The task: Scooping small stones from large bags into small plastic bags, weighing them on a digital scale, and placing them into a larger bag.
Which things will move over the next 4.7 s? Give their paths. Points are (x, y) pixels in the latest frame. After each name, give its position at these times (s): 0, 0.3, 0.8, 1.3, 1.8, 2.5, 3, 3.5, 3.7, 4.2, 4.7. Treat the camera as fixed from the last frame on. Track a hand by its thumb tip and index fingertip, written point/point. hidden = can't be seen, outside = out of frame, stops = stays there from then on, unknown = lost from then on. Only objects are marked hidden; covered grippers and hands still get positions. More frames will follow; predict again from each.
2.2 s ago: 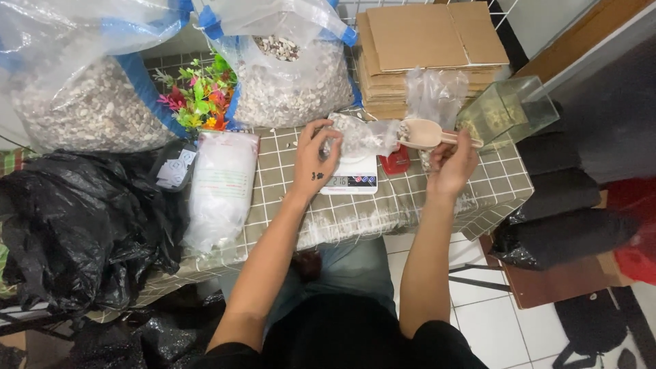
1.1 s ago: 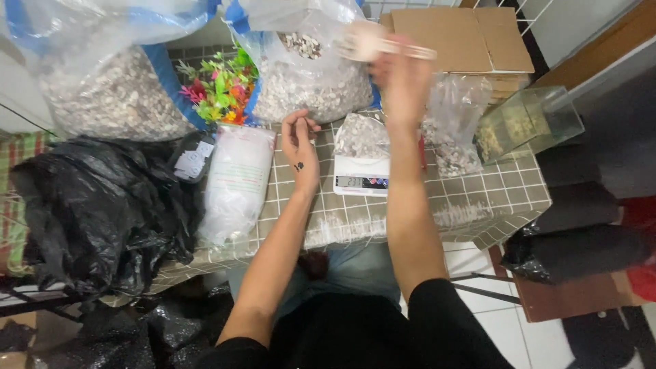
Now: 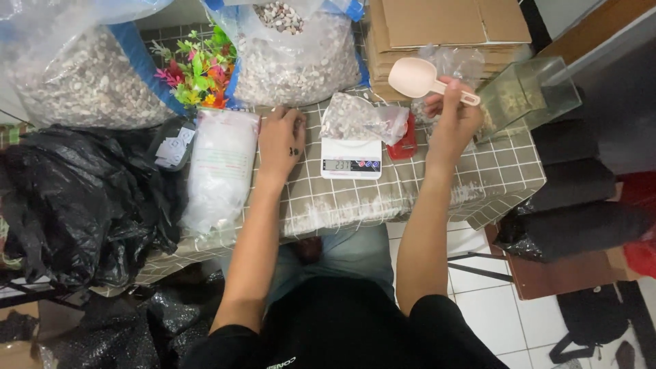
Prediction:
pale pink plastic scoop: (424, 82) (428, 89) (442, 94) (451, 116) (420, 121) (403, 111) (381, 114) (390, 112) (381, 112) (395, 112) (388, 125)
small clear plastic bag of stones: (359, 120) (359, 120) (359, 120) (359, 120) (379, 113) (366, 102) (349, 115) (358, 111) (356, 111) (357, 121) (358, 119)
left hand: (300, 123)/(302, 121) (360, 175)/(361, 167) (346, 155)/(352, 146) (345, 95)/(348, 92) (390, 103)/(390, 103) (378, 81)/(384, 73) (333, 135)/(328, 102) (343, 124)/(344, 107) (341, 122)/(341, 105) (348, 138)/(348, 103) (365, 126)/(360, 106)
right hand: (456, 83)/(440, 81) (461, 91)/(443, 90) (478, 98)/(459, 94) (495, 114)/(469, 118) (451, 116)/(432, 118) (429, 107)/(413, 111) (410, 101)/(394, 113) (412, 107)/(400, 109) (400, 111)/(391, 112) (428, 106)/(410, 110) (412, 121)/(398, 124)

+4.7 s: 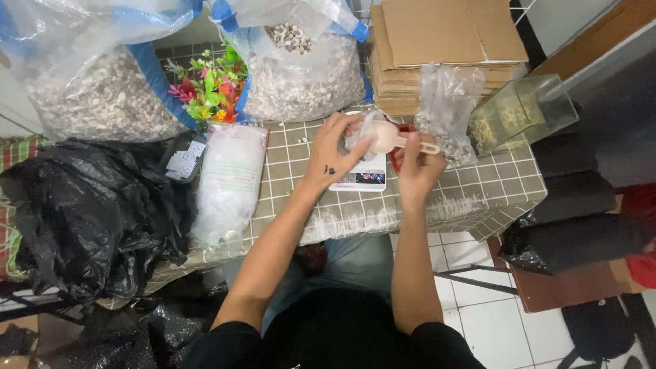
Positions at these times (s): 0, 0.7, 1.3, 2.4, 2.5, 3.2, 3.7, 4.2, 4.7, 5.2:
pale pink plastic scoop: (393, 138) (391, 127) (411, 130) (413, 122) (422, 122) (418, 71) (387, 56) (447, 132) (391, 124) (389, 136)
small clear plastic bag of stones: (364, 132) (377, 129) (372, 129) (369, 126) (371, 126) (369, 130) stops
left hand: (371, 139)/(366, 120) (358, 126)/(379, 109) (356, 142)/(357, 122) (346, 130)/(345, 120) (352, 128)/(349, 115) (348, 130)/(353, 122) (300, 106)/(309, 100) (312, 108)/(321, 104) (342, 128)/(347, 114) (365, 140)/(368, 124)
right hand: (416, 134)/(403, 137) (409, 118)/(395, 111) (429, 122)/(428, 125) (442, 117)/(428, 127) (452, 119)/(438, 127) (455, 64)/(448, 67) (407, 64)/(406, 52) (486, 116)/(467, 126) (411, 123)/(403, 124) (416, 126)/(402, 131)

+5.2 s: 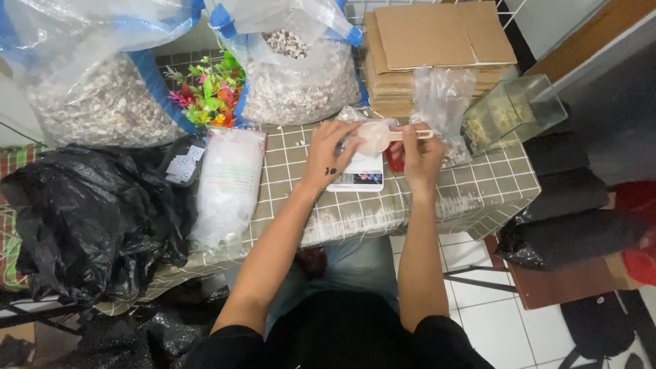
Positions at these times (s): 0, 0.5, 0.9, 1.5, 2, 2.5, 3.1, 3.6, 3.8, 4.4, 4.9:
pale pink plastic scoop: (384, 136) (387, 139) (391, 136) (375, 126) (393, 123) (404, 128) (329, 42) (438, 94) (447, 121) (383, 137) (389, 130)
left hand: (361, 141)/(364, 125) (362, 127)/(362, 126) (340, 120)/(342, 118) (341, 132)/(343, 125) (340, 129)/(336, 130) (339, 120)/(339, 120) (335, 136)/(341, 114) (311, 117)/(319, 109) (309, 117)/(318, 109) (367, 142)/(364, 137) (337, 124)/(346, 112)
right hand: (410, 126)/(397, 132) (411, 130)/(399, 137) (417, 129)/(405, 139) (404, 116)/(389, 124) (422, 120)/(405, 125) (439, 126)/(425, 129) (340, 56)/(337, 38) (468, 101)/(456, 96) (492, 117)/(468, 120) (405, 131)/(393, 133) (413, 126)/(402, 133)

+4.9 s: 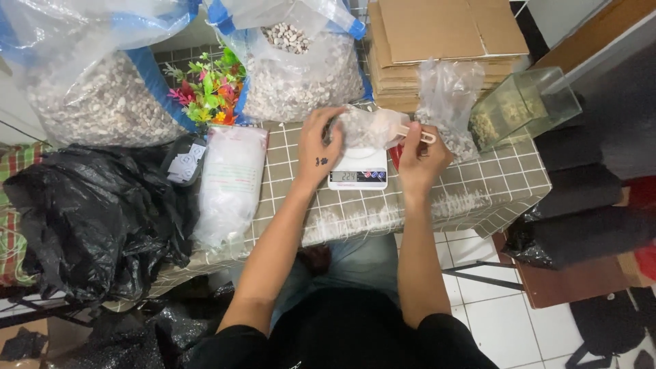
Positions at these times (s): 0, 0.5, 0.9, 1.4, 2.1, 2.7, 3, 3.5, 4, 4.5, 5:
pale pink plastic scoop: (392, 127) (379, 126) (411, 127) (459, 127) (330, 53) (453, 106) (423, 129) (422, 136) (396, 133) (394, 132) (433, 155)
left hand: (338, 121)/(347, 108) (345, 126)/(348, 113) (335, 123)/(339, 122) (305, 106)/(315, 103) (286, 106)/(306, 104) (301, 106)/(318, 105) (325, 111)/(330, 106) (401, 160)/(397, 128) (361, 129)/(366, 118) (356, 128)/(356, 111) (348, 111)/(354, 110)
right hand: (416, 123)/(405, 130) (410, 120)/(394, 124) (449, 127)/(431, 130) (504, 132)/(483, 129) (337, 75)/(339, 52) (500, 105)/(475, 106) (456, 114)/(437, 124) (459, 124)/(438, 132) (430, 125)/(411, 133) (418, 126)/(406, 131) (478, 119)/(445, 127)

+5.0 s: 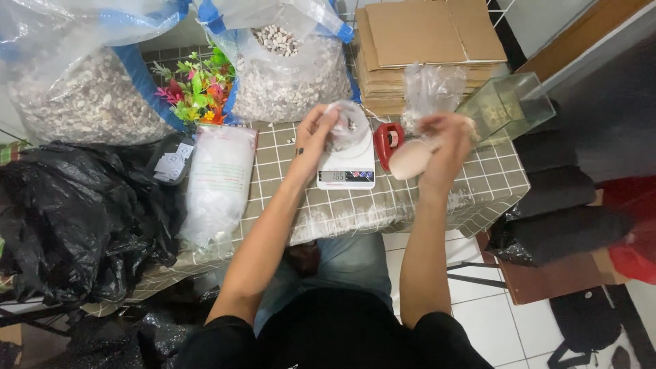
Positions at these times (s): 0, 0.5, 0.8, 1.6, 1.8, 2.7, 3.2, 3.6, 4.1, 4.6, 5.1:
pale pink plastic scoop: (418, 153) (375, 152) (389, 152) (417, 101) (397, 103) (387, 121) (381, 109) (377, 113) (383, 114) (372, 115) (370, 120)
small clear plastic bag of stones: (346, 126) (353, 110) (354, 112) (354, 112) (354, 112) (356, 115) (358, 113) (363, 116) (363, 118) (358, 118) (356, 121)
left hand: (336, 110)/(343, 110) (346, 90)/(351, 73) (332, 92)/(344, 84) (308, 105)/(320, 107) (316, 106)/(326, 108) (356, 101)/(359, 99) (355, 97)/(358, 79) (368, 110)/(370, 92) (349, 143)/(342, 124) (350, 142)/(341, 124) (347, 140)/(337, 122)
right hand: (460, 117)/(429, 125) (380, 108)/(367, 98) (400, 110)/(389, 102) (436, 107)/(434, 96) (421, 114)/(417, 106) (410, 113)/(401, 122) (386, 104)/(384, 96) (374, 110)/(378, 106) (392, 109)/(389, 119) (388, 106)/(382, 118) (401, 110)/(386, 123)

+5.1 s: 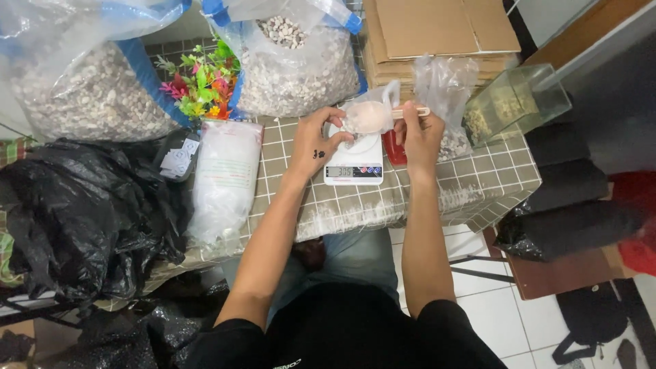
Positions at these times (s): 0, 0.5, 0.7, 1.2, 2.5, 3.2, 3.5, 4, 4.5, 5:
pale pink plastic scoop: (379, 115) (417, 112) (425, 110) (429, 77) (413, 116) (385, 117) (383, 115) (384, 112) (420, 108) (459, 96)
left hand: (355, 136)/(345, 117) (353, 135)/(342, 129) (358, 131)/(347, 107) (348, 118)/(348, 118) (314, 108)/(317, 97) (349, 130)/(348, 113) (347, 133)/(346, 110) (352, 135)/(347, 104) (347, 128)/(349, 118) (313, 110)/(315, 97)
right hand: (411, 104)/(395, 117) (449, 108)/(431, 112) (461, 109)/(442, 111) (489, 74)/(463, 75) (452, 102)/(433, 107) (407, 106)/(394, 112) (409, 104)/(393, 108) (418, 93)/(401, 105) (468, 103)/(443, 108) (519, 105)/(488, 99)

